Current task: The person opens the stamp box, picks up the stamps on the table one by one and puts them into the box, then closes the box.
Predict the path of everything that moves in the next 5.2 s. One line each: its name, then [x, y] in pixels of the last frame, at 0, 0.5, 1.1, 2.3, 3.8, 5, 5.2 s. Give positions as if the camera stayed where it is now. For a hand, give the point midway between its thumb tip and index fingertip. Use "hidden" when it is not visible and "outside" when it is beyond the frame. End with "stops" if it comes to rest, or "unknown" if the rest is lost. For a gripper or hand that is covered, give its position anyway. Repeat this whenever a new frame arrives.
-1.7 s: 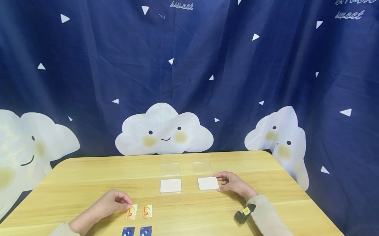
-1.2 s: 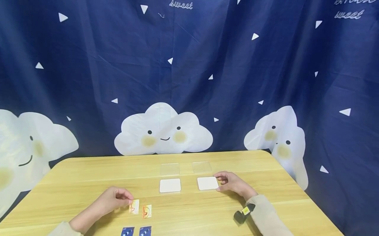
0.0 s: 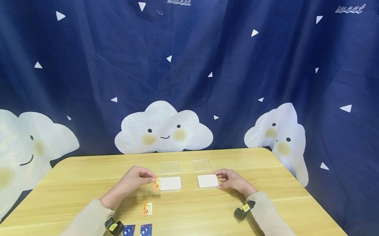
orange and cream stamp: [158, 184] [176, 178] [192, 175] [210, 175] [212, 178] stops
left hand: [154, 179] [173, 175] [188, 171] [207, 171] [209, 176] stops

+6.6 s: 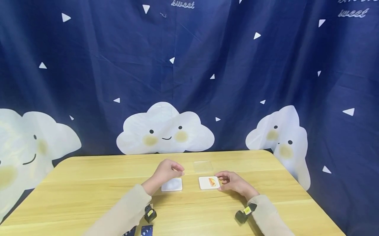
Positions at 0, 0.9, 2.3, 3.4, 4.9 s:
left hand: [182, 172] [154, 189] [144, 204] [144, 210] [144, 211]

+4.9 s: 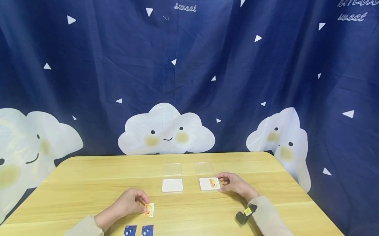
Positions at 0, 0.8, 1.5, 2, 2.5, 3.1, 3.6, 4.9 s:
orange and cream stamp: [149, 210] [150, 209] [150, 209] [152, 206] [155, 202] [168, 192] [180, 185] [203, 181]
left hand: [145, 210] [145, 210] [148, 206] [149, 202] [153, 199] [165, 188] [177, 181] [201, 177]

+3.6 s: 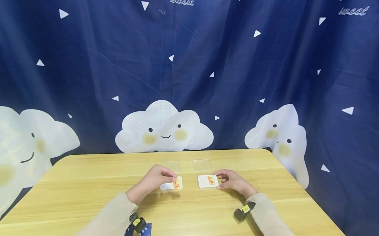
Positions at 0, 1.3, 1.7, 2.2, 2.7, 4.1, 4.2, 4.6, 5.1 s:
orange and cream stamp: [178, 183] [201, 179] stops
left hand: [175, 179] [199, 175] [200, 177] [201, 177] [201, 177] [199, 176] [198, 175] [187, 170] [172, 173]

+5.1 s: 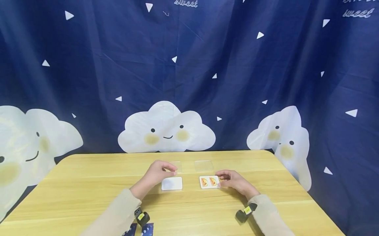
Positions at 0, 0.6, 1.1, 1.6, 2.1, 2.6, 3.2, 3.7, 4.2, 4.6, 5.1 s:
left hand: [175, 173] [163, 182] [155, 193] [151, 209] [148, 216] [136, 222] [126, 226] [124, 228] stops
right hand: [217, 181] [206, 179] [185, 182] [178, 182] [178, 184] stops

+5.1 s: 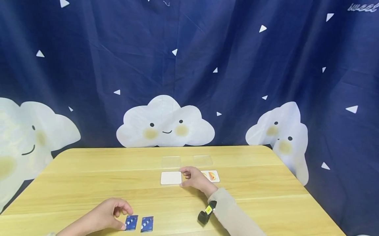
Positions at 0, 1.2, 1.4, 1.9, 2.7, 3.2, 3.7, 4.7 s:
dark blue stamp: [131, 223] [131, 220] [131, 220] [132, 219] [139, 205] [147, 196] [156, 185] [172, 173]
left hand: [126, 223] [127, 218] [127, 218] [128, 216] [136, 201] [145, 190] [154, 180] [169, 169]

